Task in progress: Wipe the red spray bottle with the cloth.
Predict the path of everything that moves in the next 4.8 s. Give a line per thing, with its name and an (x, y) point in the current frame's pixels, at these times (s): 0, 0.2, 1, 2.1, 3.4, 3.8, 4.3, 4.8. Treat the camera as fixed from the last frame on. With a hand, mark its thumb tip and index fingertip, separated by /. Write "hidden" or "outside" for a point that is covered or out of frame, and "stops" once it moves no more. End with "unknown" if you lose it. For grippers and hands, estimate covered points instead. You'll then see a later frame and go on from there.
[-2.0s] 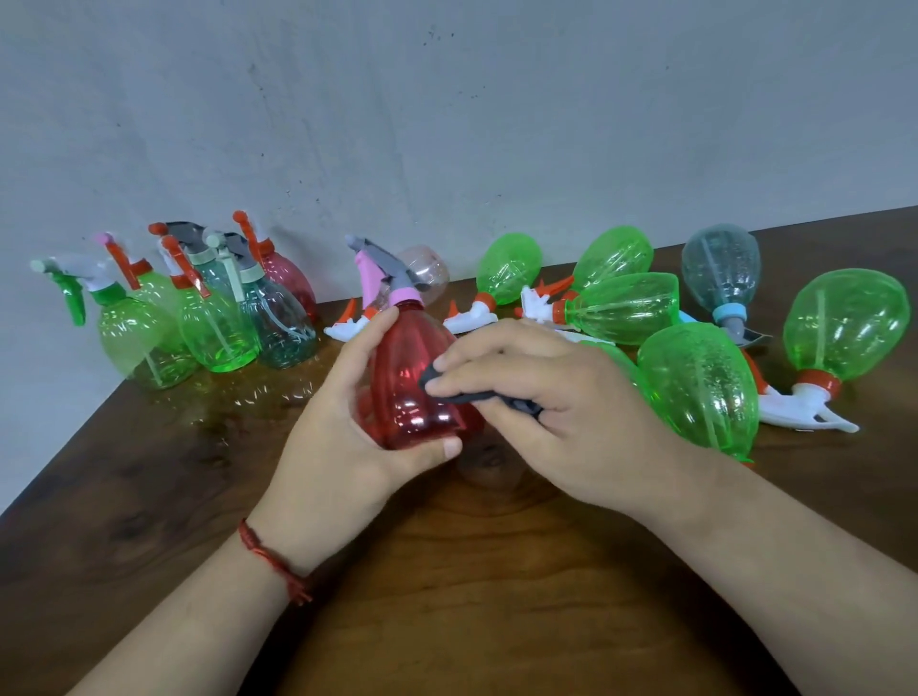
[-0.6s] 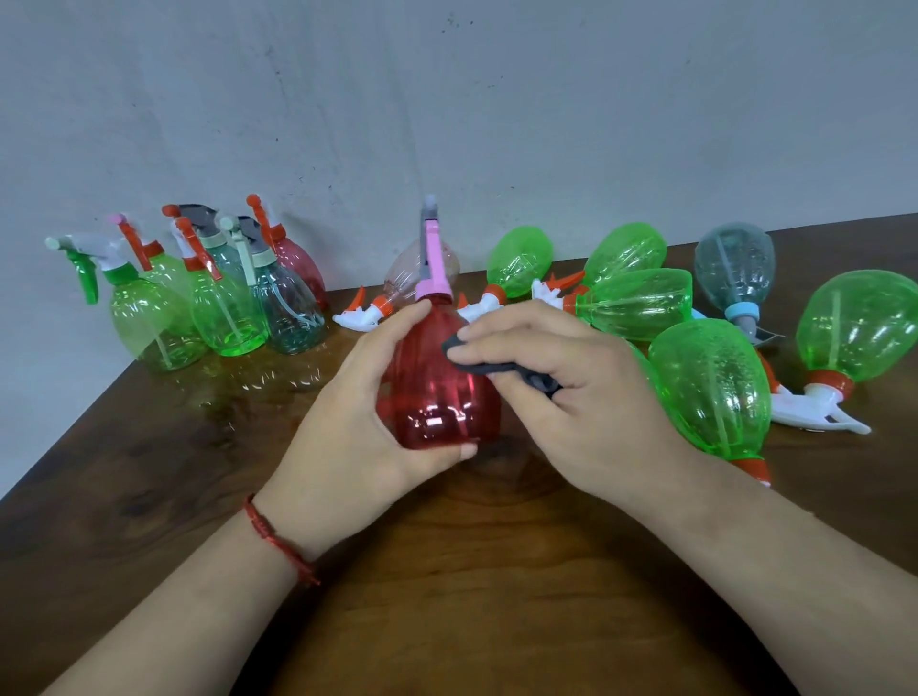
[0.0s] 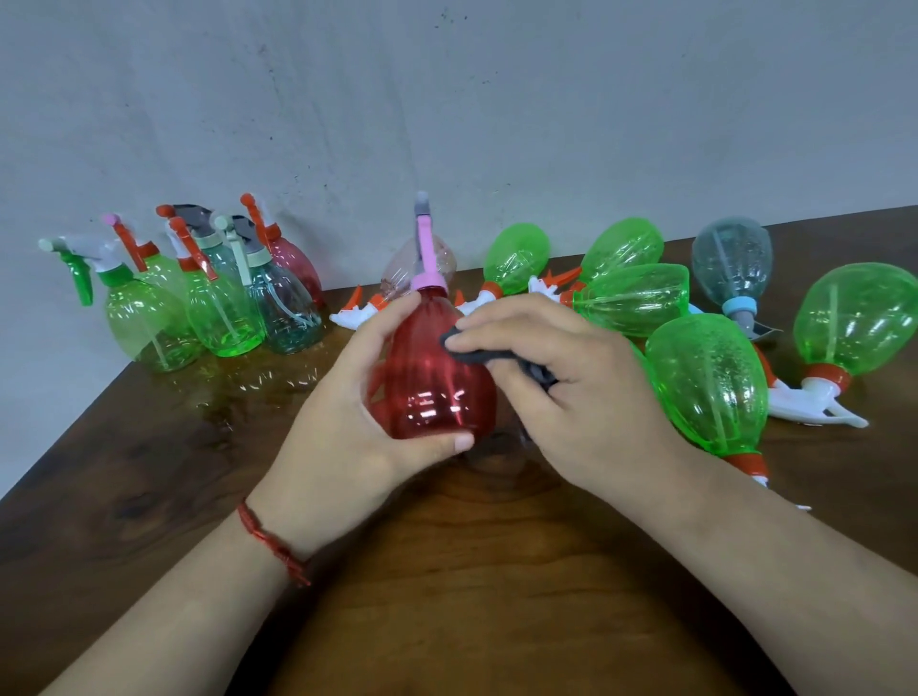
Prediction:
red spray bottle with pink and gray trigger: (436, 364) (466, 377) (444, 373) (472, 379) (465, 378) (457, 385) (411, 354) (469, 379)
dark gray cloth: (505, 359) (538, 334) (514, 351) (533, 331) (529, 332) (522, 346) (531, 344) (541, 342)
left hand: (474, 444)/(426, 305) (491, 468)/(444, 304) (483, 449)/(431, 302) (500, 466)/(461, 310) (505, 463)/(452, 304) (492, 458)/(454, 310) (469, 411)/(407, 297) (502, 464)/(446, 301)
right hand: (500, 357)/(460, 342) (520, 329)/(487, 301) (503, 350)/(468, 323) (528, 323)/(498, 281) (523, 321)/(488, 276) (515, 336)/(471, 308) (488, 371)/(435, 355) (527, 327)/(485, 299)

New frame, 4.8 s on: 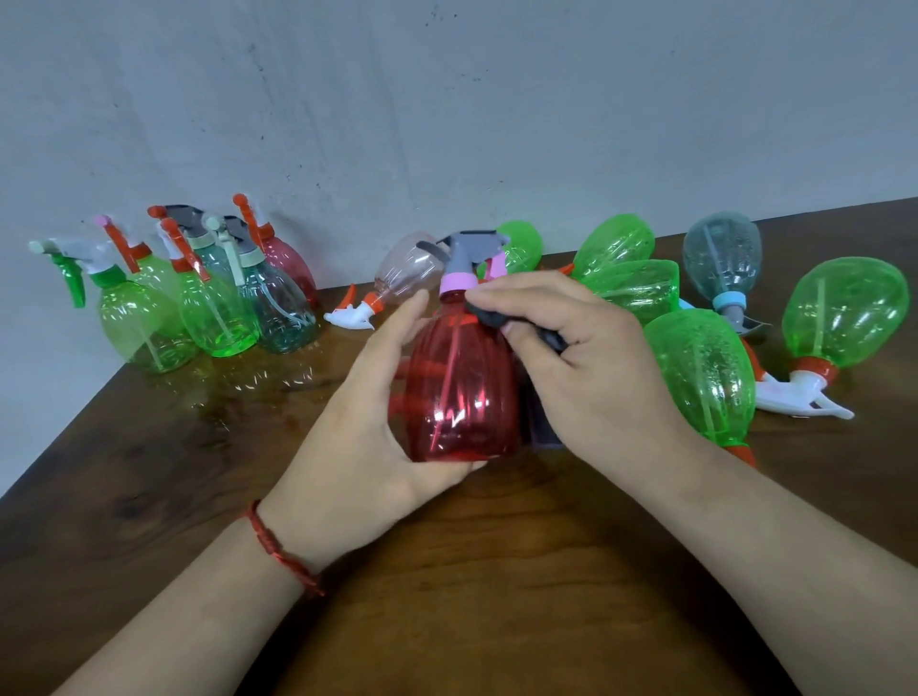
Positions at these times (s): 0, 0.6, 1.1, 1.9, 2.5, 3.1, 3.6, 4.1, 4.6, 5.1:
red spray bottle with pink and gray trigger: (460, 376) (414, 360) (419, 362) (401, 358) (412, 373) (377, 333) (361, 326) (377, 346) (369, 335) (377, 346)
dark gray cloth: (531, 339) (493, 374) (471, 380) (435, 389) (505, 387) (482, 403) (479, 418) (492, 379) (473, 432) (467, 394)
left hand: (494, 459)/(436, 299) (467, 431)/(404, 297) (468, 434)/(410, 300) (457, 428)/(403, 302) (385, 327)/(398, 318) (333, 306)/(378, 286) (361, 307)/(368, 285) (390, 330)/(310, 255) (327, 297)/(321, 295) (344, 307)/(331, 309)
right hand: (517, 324)/(475, 297) (483, 363)/(436, 354) (480, 357)/(438, 347) (461, 387)/(412, 392) (486, 353)/(442, 324) (462, 356)/(472, 334) (461, 361)/(460, 340) (466, 369)/(445, 343) (444, 385)/(446, 366) (422, 388)/(417, 364)

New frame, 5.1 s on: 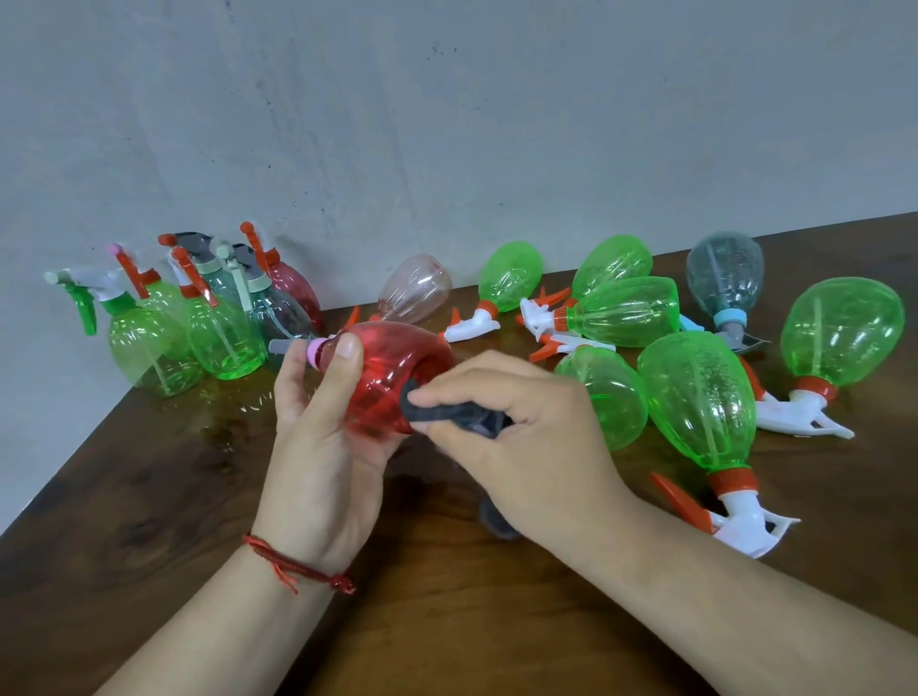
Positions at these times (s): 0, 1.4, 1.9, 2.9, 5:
red spray bottle with pink and gray trigger: (384, 373) (370, 372) (382, 368) (421, 421) hidden
dark gray cloth: (473, 422) (463, 431) (481, 434) (508, 415) (517, 415)
left hand: (353, 338)/(338, 336) (336, 332)/(321, 341) (352, 356)/(346, 310) (457, 457)/(423, 333) unknown
right hand: (429, 416)/(424, 393) (424, 412)/(413, 392) (439, 416)/(427, 388) (464, 395)/(457, 355) (492, 356)/(481, 323)

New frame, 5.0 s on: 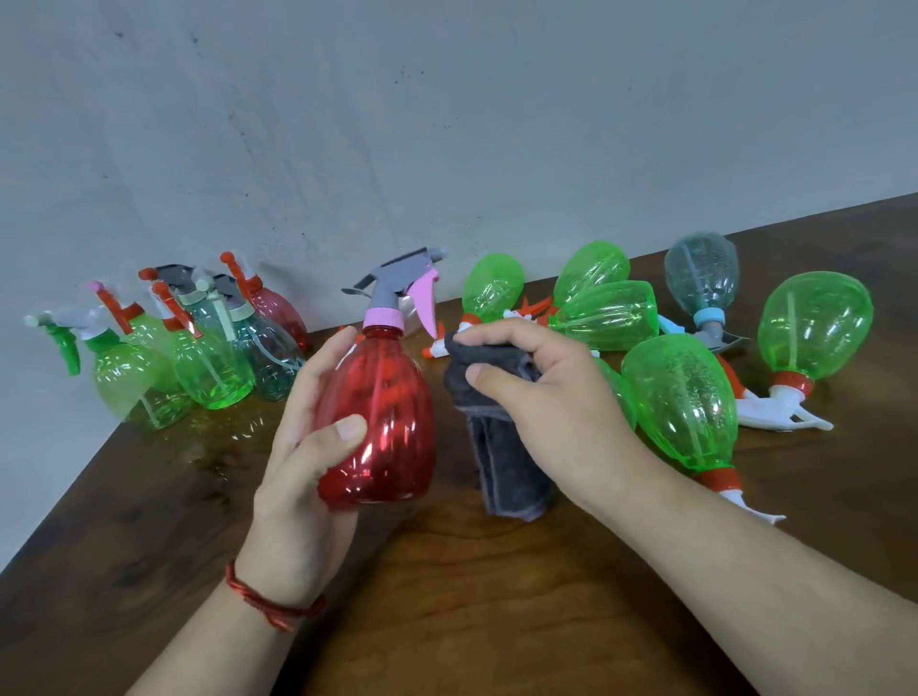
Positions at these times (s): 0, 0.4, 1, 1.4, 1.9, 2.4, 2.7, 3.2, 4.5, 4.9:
red spray bottle with pink and gray trigger: hidden (412, 409) (398, 418) (395, 424) (416, 428) (412, 425) (410, 423) (441, 454) hidden hidden
dark gray cloth: (498, 431) (495, 435) (491, 440) (491, 436) (500, 359) (490, 366) (490, 372) (541, 326) (544, 398) (555, 393)
right hand: (470, 373)/(456, 342) (466, 390)/(452, 351) (461, 387)/(456, 359) (455, 384)/(448, 354) (481, 343)/(461, 313) (472, 355)/(443, 329) (477, 357)/(442, 334) (523, 317)/(499, 284) (519, 337)/(496, 304) (543, 338)/(510, 320)

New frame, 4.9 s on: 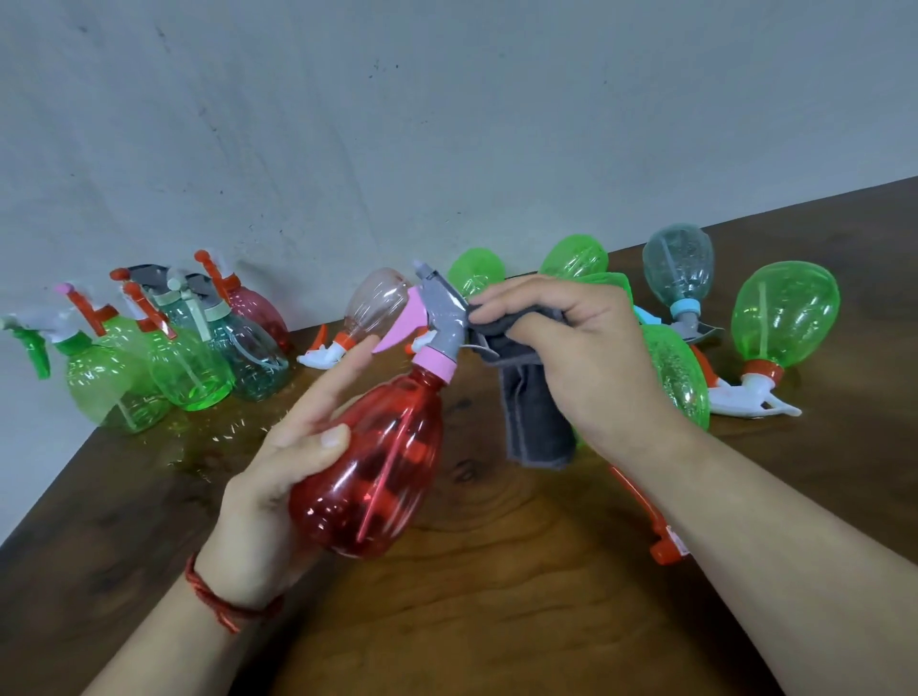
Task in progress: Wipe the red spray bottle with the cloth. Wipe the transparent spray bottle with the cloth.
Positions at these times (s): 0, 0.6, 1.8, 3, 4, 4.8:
red spray bottle with pink and gray trigger: hidden (337, 390) (74, 429) (82, 426) stops
dark gray cloth: (528, 385) (469, 484) (179, 463) (370, 429) (352, 451) (385, 433)
right hand: (517, 331)/(481, 313) (436, 435)/(384, 369) (130, 439)/(111, 392) (432, 387)/(407, 353) (404, 376)/(404, 397) (399, 381)/(399, 374)

